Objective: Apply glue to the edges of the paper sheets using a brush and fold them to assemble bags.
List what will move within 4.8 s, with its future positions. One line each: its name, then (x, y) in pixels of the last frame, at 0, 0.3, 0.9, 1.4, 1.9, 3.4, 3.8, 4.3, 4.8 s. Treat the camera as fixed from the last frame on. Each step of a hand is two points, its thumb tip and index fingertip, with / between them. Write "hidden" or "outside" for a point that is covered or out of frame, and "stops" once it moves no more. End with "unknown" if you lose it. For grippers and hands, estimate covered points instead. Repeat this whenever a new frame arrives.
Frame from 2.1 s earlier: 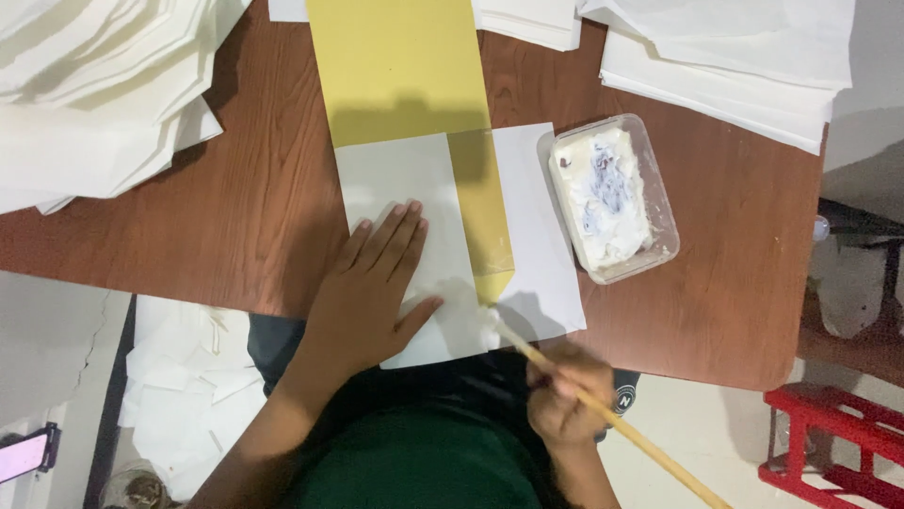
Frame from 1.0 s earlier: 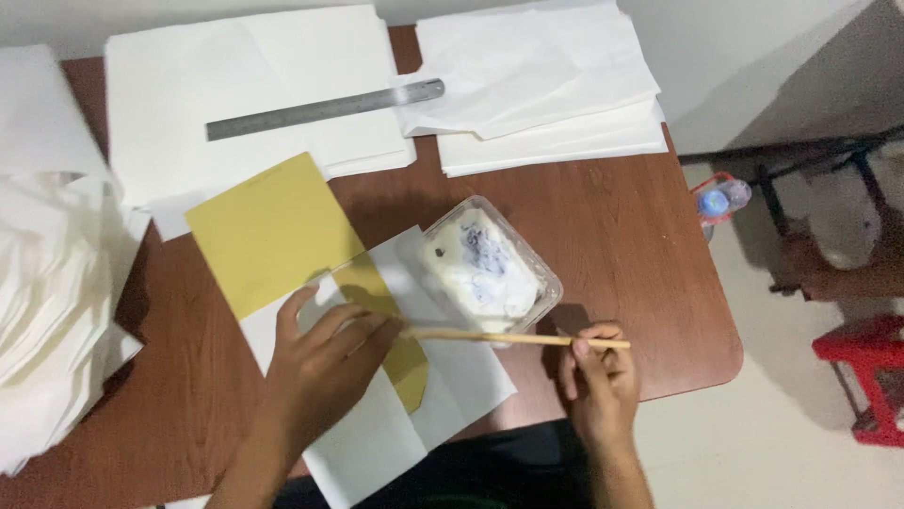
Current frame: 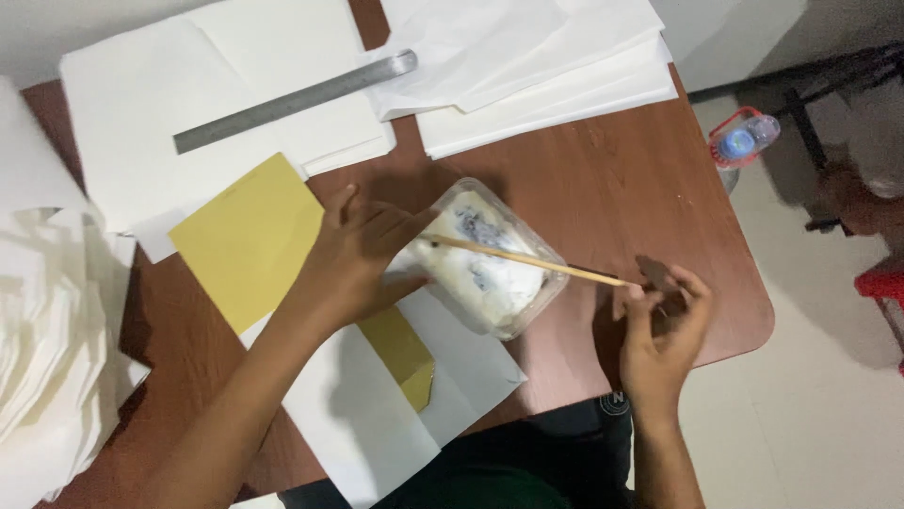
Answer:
white paper bag sheet: (381, 389) (381, 389) (357, 383) (335, 392) (326, 387) (335, 386) (328, 380) (344, 366) (346, 371)
yellow cardboard template: (282, 283) (282, 283) (310, 283) (308, 280) (305, 283) (310, 281) (293, 282) (303, 282) (300, 281)
left hand: (431, 278)/(440, 211) (421, 297)/(417, 213) (337, 400)/(317, 359) (334, 400)/(311, 358) (325, 399)/(301, 356) (330, 396)/(310, 352) (342, 402)/(311, 355) (386, 404)/(352, 344) (383, 406)/(355, 352)
right hand: (642, 291)/(671, 276) (573, 381)/(575, 371) (453, 406)/(471, 350) (384, 349)/(404, 330) (340, 331)/(365, 302) (335, 353)/(345, 352) (401, 428)/(403, 396) (425, 453)/(414, 434) (437, 452)/(419, 438)

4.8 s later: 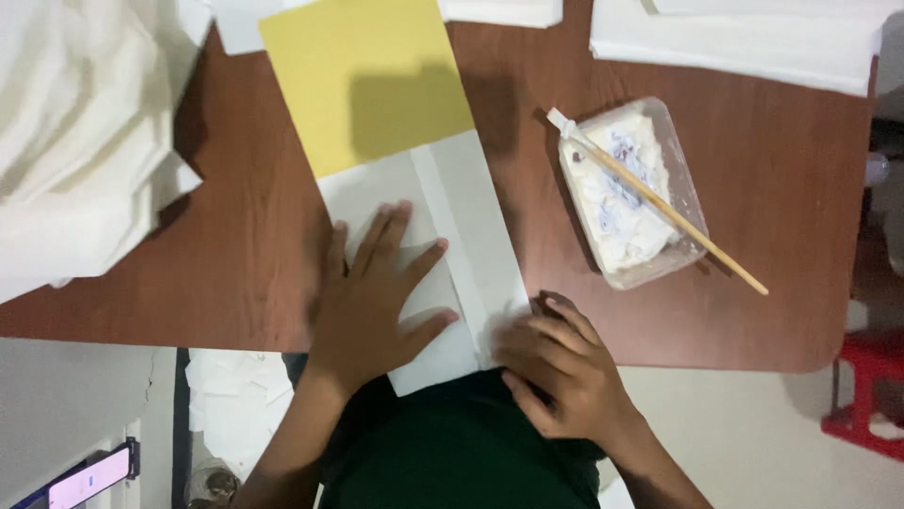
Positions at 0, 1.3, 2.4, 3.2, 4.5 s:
white paper bag sheet: (429, 260) (427, 270) (407, 273) (402, 306) (401, 299)
yellow cardboard template: (393, 143) (389, 152) (376, 149) (373, 190) (377, 184)
left hand: (456, 309)/(442, 243) (456, 361)/(444, 277) (385, 361)/(403, 328) (398, 369)/(394, 286) (449, 350)/(458, 348)
right hand: (504, 372)/(494, 353) (510, 379)/(507, 350) (526, 317)/(511, 309) (477, 330)/(474, 317) (474, 323)/(475, 316)

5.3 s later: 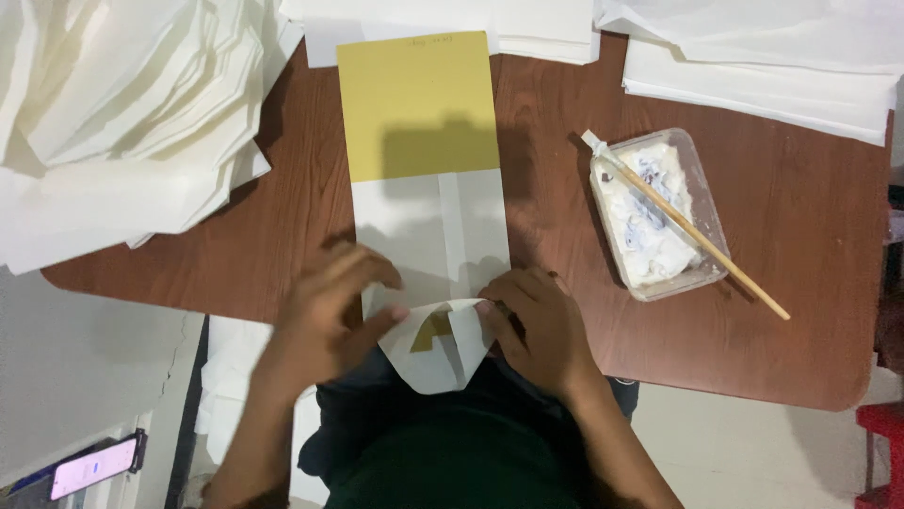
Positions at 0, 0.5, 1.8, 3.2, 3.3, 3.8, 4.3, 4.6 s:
white paper bag sheet: (434, 273) (448, 289) stops
yellow cardboard template: (425, 165) (434, 185) stops
left hand: (411, 307)/(400, 293) (447, 307)/(445, 299) (435, 264)/(438, 250) (433, 285)/(420, 289) (432, 286)/(420, 291) (437, 276)/(431, 274) (424, 294)/(410, 295) (417, 297)/(406, 302)
right hand: (483, 302)/(481, 299) (481, 304)/(490, 306) (468, 270)/(473, 264) (473, 303)/(478, 283) (472, 297)/(479, 285) (478, 288)/(482, 287) (479, 291)/(492, 288) (487, 293)/(489, 284)

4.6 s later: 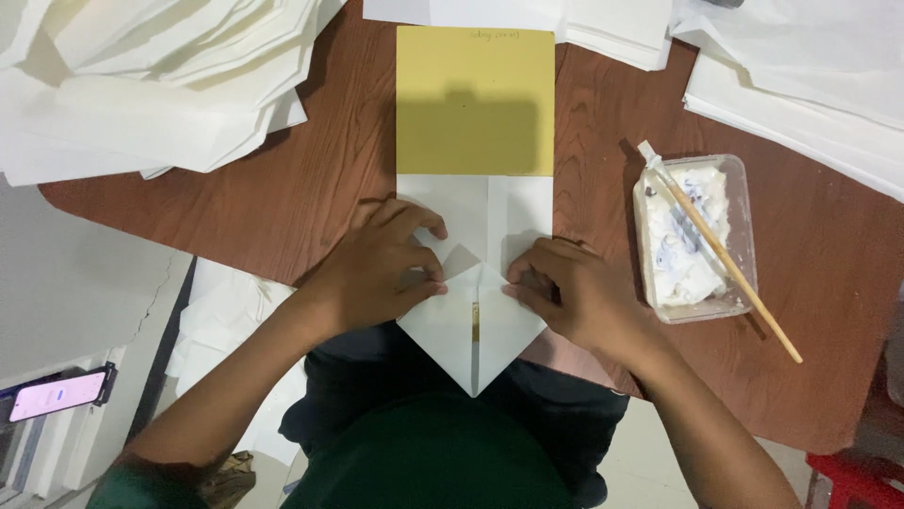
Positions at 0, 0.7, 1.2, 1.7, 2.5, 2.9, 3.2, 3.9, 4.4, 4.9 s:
wooden-handled glue brush: (722, 253) (722, 253) (722, 253) (722, 253) (722, 253) (722, 253) (727, 245) (890, 282) (873, 312) (846, 357)
clear plastic glue tub: (695, 239) (695, 239) (695, 239) (695, 239) (695, 239) (695, 239) (689, 234) (676, 239) (657, 251) (656, 256)
white paper bag sheet: (473, 274) (473, 277) (470, 276) (473, 274) (471, 270) (461, 258) (474, 261) stops
yellow cardboard template: (475, 165) (475, 166) (472, 165) (472, 162) (473, 161) (471, 155) (487, 157) (517, 125) stops
left hand: (442, 282)/(429, 285) (440, 301)/(434, 307) (436, 321)/(447, 316) (433, 321)/(457, 312) (406, 308)/(449, 275) (403, 310)/(411, 273) (461, 285)/(470, 261) (645, 271)/(746, 154) (628, 294)/(688, 170) (615, 293)/(672, 175)
right hand: (513, 289)/(515, 281) (527, 298)/(516, 296) (498, 303)/(513, 293) (527, 365)/(475, 315) (494, 338)/(496, 289) (717, 284)/(718, 276) (727, 231)/(711, 224) outside/(903, 231) (831, 235)/(795, 233) (802, 229)/(771, 235)

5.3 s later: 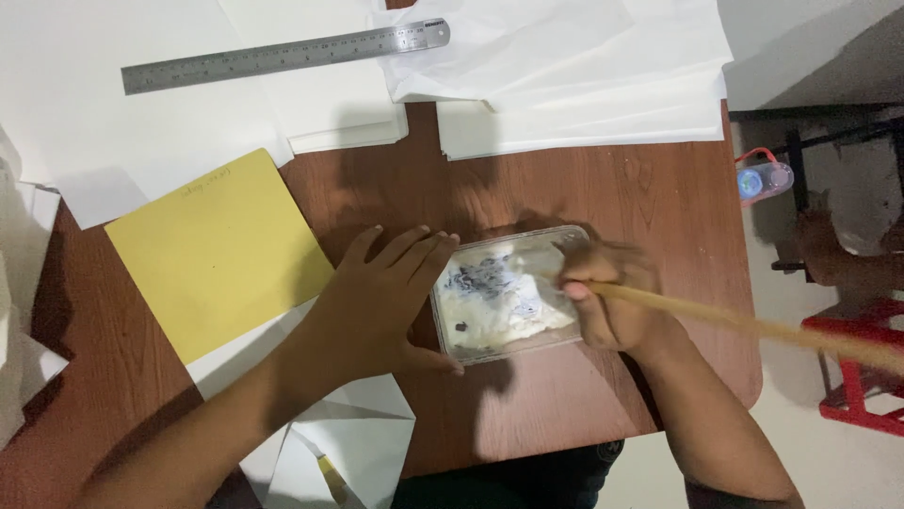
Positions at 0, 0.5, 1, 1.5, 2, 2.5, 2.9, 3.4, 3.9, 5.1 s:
wooden-handled glue brush: (699, 314) (707, 270) (709, 264) (683, 292) (691, 259) (701, 303) (686, 311) (693, 266) (691, 275) (717, 283)
clear plastic glue tub: (514, 294) (514, 296) (502, 299) (497, 299) (496, 300) (497, 299) (498, 299) (499, 298) (500, 299) (511, 299)
left hand: (464, 375)/(454, 243) (465, 381)/(447, 244) (463, 388)/(436, 254) stops
right hand: (569, 280)/(568, 289) (571, 268)/(570, 276) (567, 261)/(569, 273) (558, 267)/(563, 278) (566, 269)/(571, 275) (579, 250)/(582, 257) (558, 279)/(560, 287) (558, 287)/(561, 292) (551, 289)/(555, 300) (608, 273)/(611, 283)

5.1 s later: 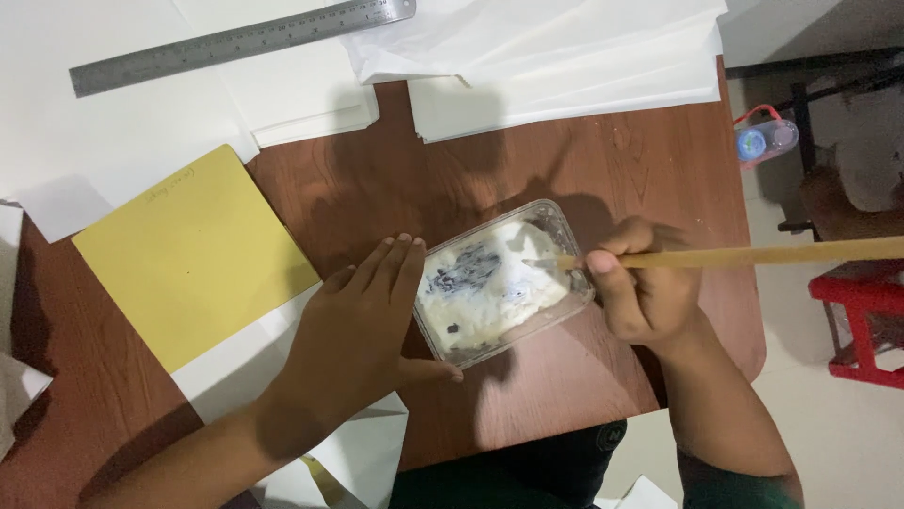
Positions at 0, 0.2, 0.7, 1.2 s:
wooden-handled glue brush: (713, 256) (725, 265) (720, 287) (686, 231)
left hand: (459, 383)/(416, 247) (459, 384)/(416, 246) (460, 380)/(417, 247) (476, 369)/(420, 244)
right hand: (593, 255)/(598, 265) (601, 258)/(606, 266) (629, 271)/(629, 277) (627, 228)/(618, 243)

